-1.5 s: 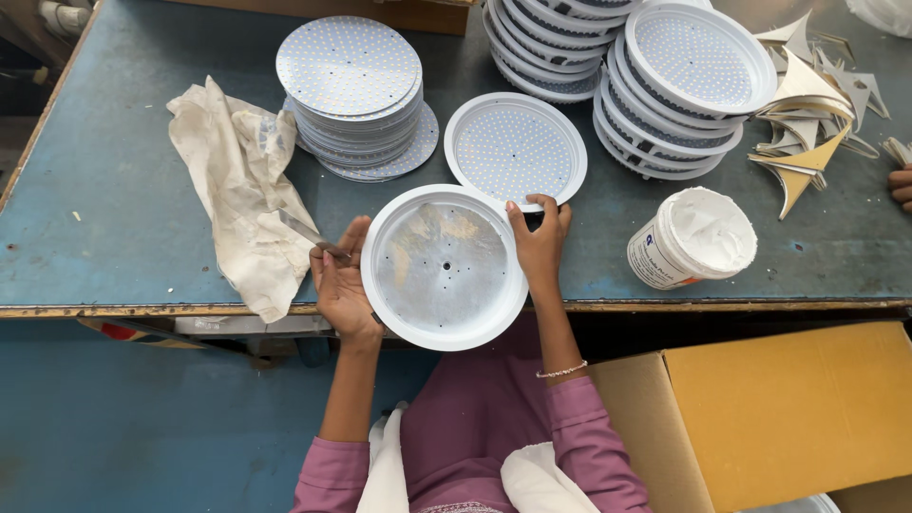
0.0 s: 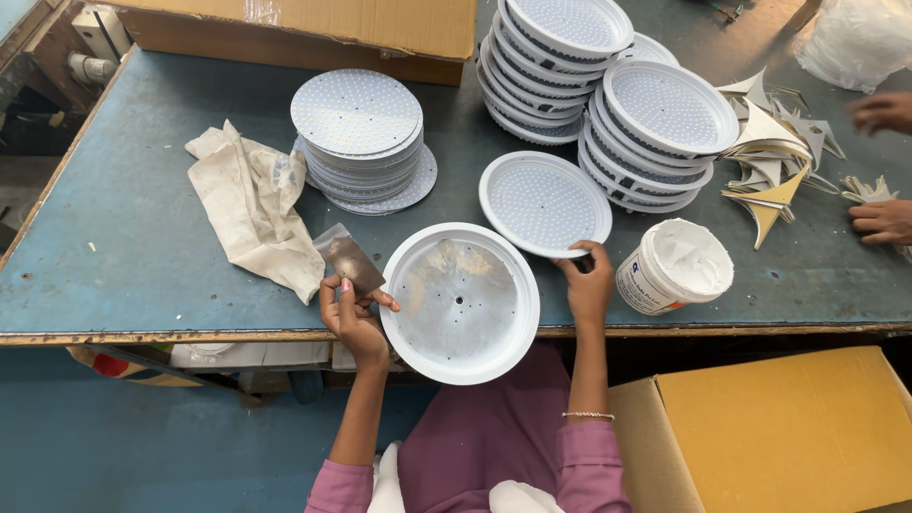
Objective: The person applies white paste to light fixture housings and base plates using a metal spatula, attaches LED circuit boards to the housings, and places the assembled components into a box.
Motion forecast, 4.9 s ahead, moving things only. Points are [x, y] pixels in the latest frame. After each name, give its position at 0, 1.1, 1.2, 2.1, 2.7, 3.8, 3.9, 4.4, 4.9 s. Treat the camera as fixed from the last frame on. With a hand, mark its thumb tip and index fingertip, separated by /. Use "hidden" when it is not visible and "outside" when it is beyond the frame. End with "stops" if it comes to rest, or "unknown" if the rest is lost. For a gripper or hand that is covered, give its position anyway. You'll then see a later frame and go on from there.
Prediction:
white round housing with bare metal base: [459, 302] [485, 300] [493, 303] [426, 287] [421, 287] [418, 289] [416, 291] [418, 279] [408, 286]
flat metal spatula: [351, 262] [378, 250] [389, 250] [316, 229] [316, 228] [312, 232] [311, 232] [313, 220] [314, 230]
assembled round LED fixture: [544, 204] [492, 181] [492, 181] [503, 179] [541, 168] [761, 266] stops
small stack of LED fixtures: [665, 117] [665, 117] [665, 117] [665, 117] [665, 117] [665, 117] [665, 117] [665, 117] [531, 79]
left hand: [344, 282]/[352, 279] [373, 272]/[387, 272] [385, 271]/[399, 271] [314, 249]/[322, 253] [313, 249]/[317, 254] stops
right hand: [552, 254]/[571, 249] [547, 309]/[567, 280] [555, 313]/[573, 284] [525, 226]/[517, 236] [575, 248]/[562, 245] [778, 311]/[776, 319] [800, 304]/[816, 312] [528, 142]/[535, 153] [541, 119]/[560, 144]

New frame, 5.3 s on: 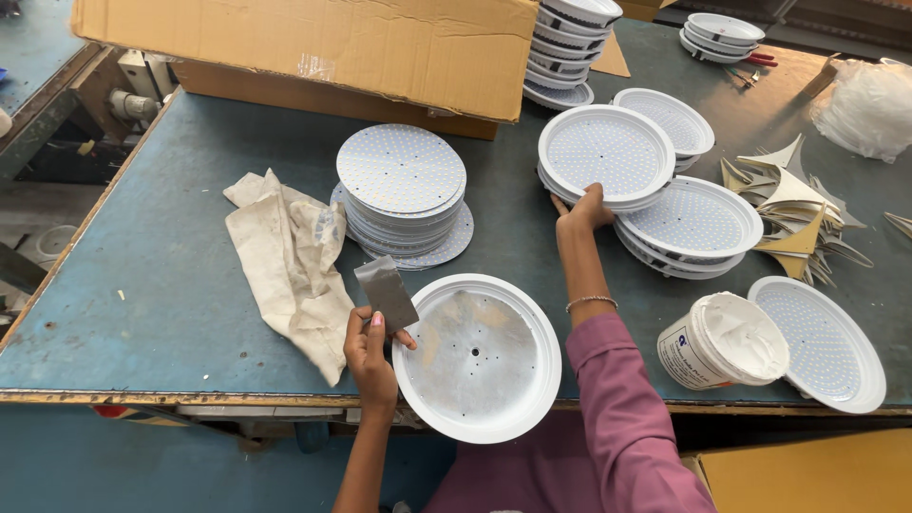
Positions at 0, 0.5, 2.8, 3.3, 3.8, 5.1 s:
flat metal spatula: [386, 295] [389, 296] [385, 295] [392, 291] [395, 294] [622, 375]
assembled round LED fixture: [818, 343] [818, 343] hidden [605, 93] [573, 113] [597, 126]
small stack of LED fixtures: [606, 158] [564, 153] [551, 149] stops
left hand: [377, 316]/[389, 317] [382, 317]/[392, 318] [376, 316]/[389, 315] [382, 313]/[397, 314] [384, 313]/[397, 315] [437, 303]/[438, 310]
right hand: [585, 188]/[603, 200] [550, 193]/[546, 192] unknown

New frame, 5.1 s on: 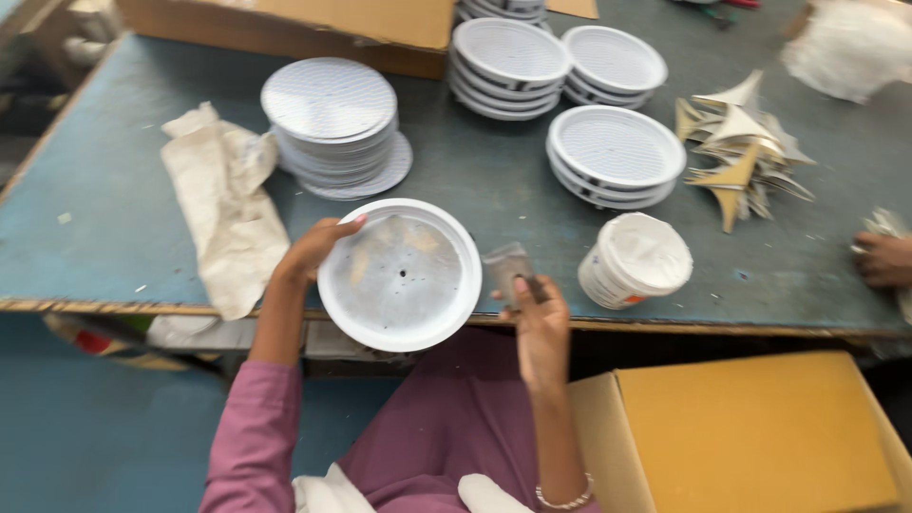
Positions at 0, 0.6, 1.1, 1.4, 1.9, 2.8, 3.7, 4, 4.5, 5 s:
white round housing with bare metal base: [400, 274] [481, 247] stops
flat metal spatula: [510, 275] [645, 238] [643, 247] [663, 240] [654, 249] [654, 241] [690, 216] [593, 201] [495, 231] [512, 243]
left hand: [365, 220]/[373, 233] [435, 245]/[425, 219] [439, 244]/[426, 205] [437, 244]/[428, 201] [439, 248]/[431, 201] [625, 305]/[587, 251] [425, 207]/[403, 203] [432, 204]/[424, 220] stops
right hand: [521, 281]/[519, 278] [652, 241]/[644, 225] [642, 260]/[631, 251] [667, 241]/[655, 233] [649, 259]/[638, 247] [642, 252]/[638, 241] [688, 211]/[702, 195] [600, 202]/[598, 186] [505, 259]/[492, 237] [514, 241]/[515, 239]

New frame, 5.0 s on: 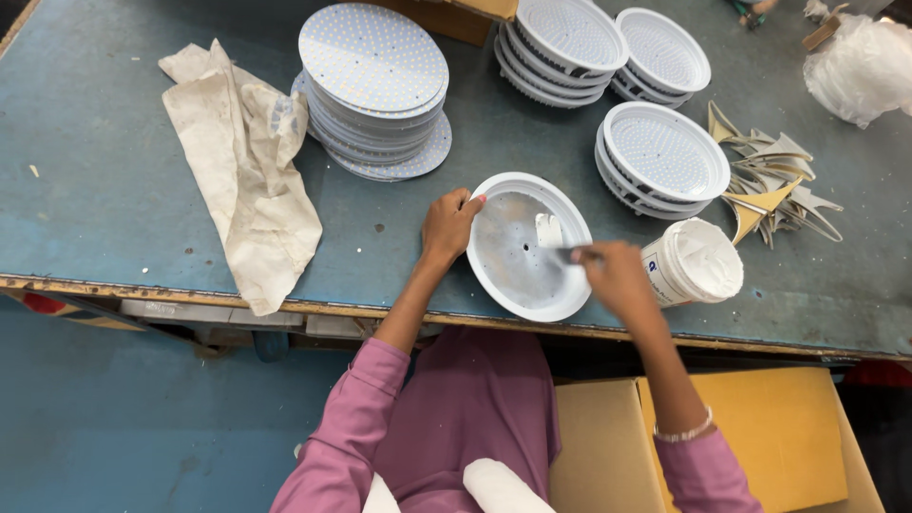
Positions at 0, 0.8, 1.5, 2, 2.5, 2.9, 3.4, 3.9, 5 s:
flat metal spatula: [573, 255] [536, 192] [491, 231] [529, 262] [568, 263] [545, 284] [530, 206] [558, 246] [582, 228]
right hand: [577, 255]/[574, 251] [530, 183]/[543, 190] [512, 245]/[491, 232] [562, 276]/[532, 264] [579, 270]/[566, 255] [546, 295]/[556, 292] [532, 219]/[533, 217] [568, 256]/[558, 248] [573, 237]/[582, 244]

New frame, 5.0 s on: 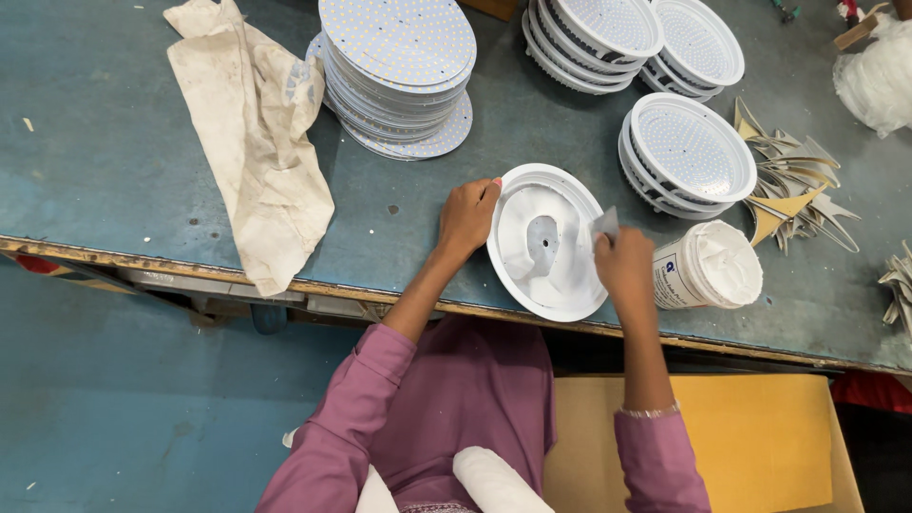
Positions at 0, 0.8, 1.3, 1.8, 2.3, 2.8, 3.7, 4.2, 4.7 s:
flat metal spatula: [606, 227] [528, 271] [543, 206] [561, 184] [523, 278] [744, 241] [715, 249] [750, 248] [575, 210]
left hand: [497, 179]/[491, 202] [495, 178]/[490, 198] [495, 180]/[491, 200] [496, 180]/[490, 202] [494, 178]/[488, 201] [477, 180]/[471, 196] [482, 176]/[471, 202] [483, 177]/[474, 200] [490, 174]/[479, 196]
right hand: [595, 236]/[603, 244] [548, 277]/[524, 261] [555, 223]/[542, 199] [557, 194]/[562, 199] [547, 286]/[510, 265] [744, 254]/[744, 234] [715, 261]/[720, 236] [751, 252]/[766, 228] [593, 240]/[591, 219]

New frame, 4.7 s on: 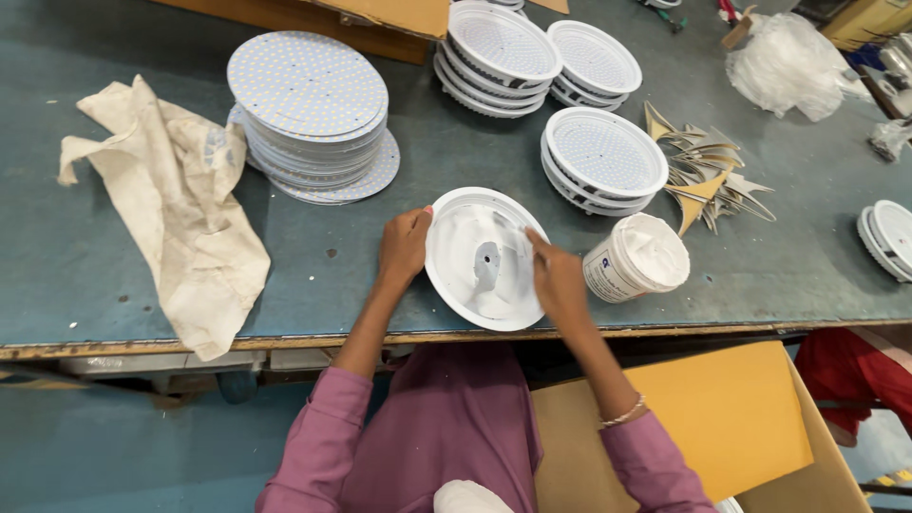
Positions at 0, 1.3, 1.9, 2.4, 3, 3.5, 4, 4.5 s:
flat metal spatula: [513, 228] [505, 226] [510, 225] [508, 289] [480, 267] [533, 258] [473, 280] [445, 262]
right hand: [535, 252]/[529, 234] [517, 228]/[505, 215] [519, 227]/[503, 216] [524, 292]/[502, 279] [498, 266]/[479, 255] [535, 267]/[530, 255] [475, 294]/[477, 288] [464, 271]/[438, 256]

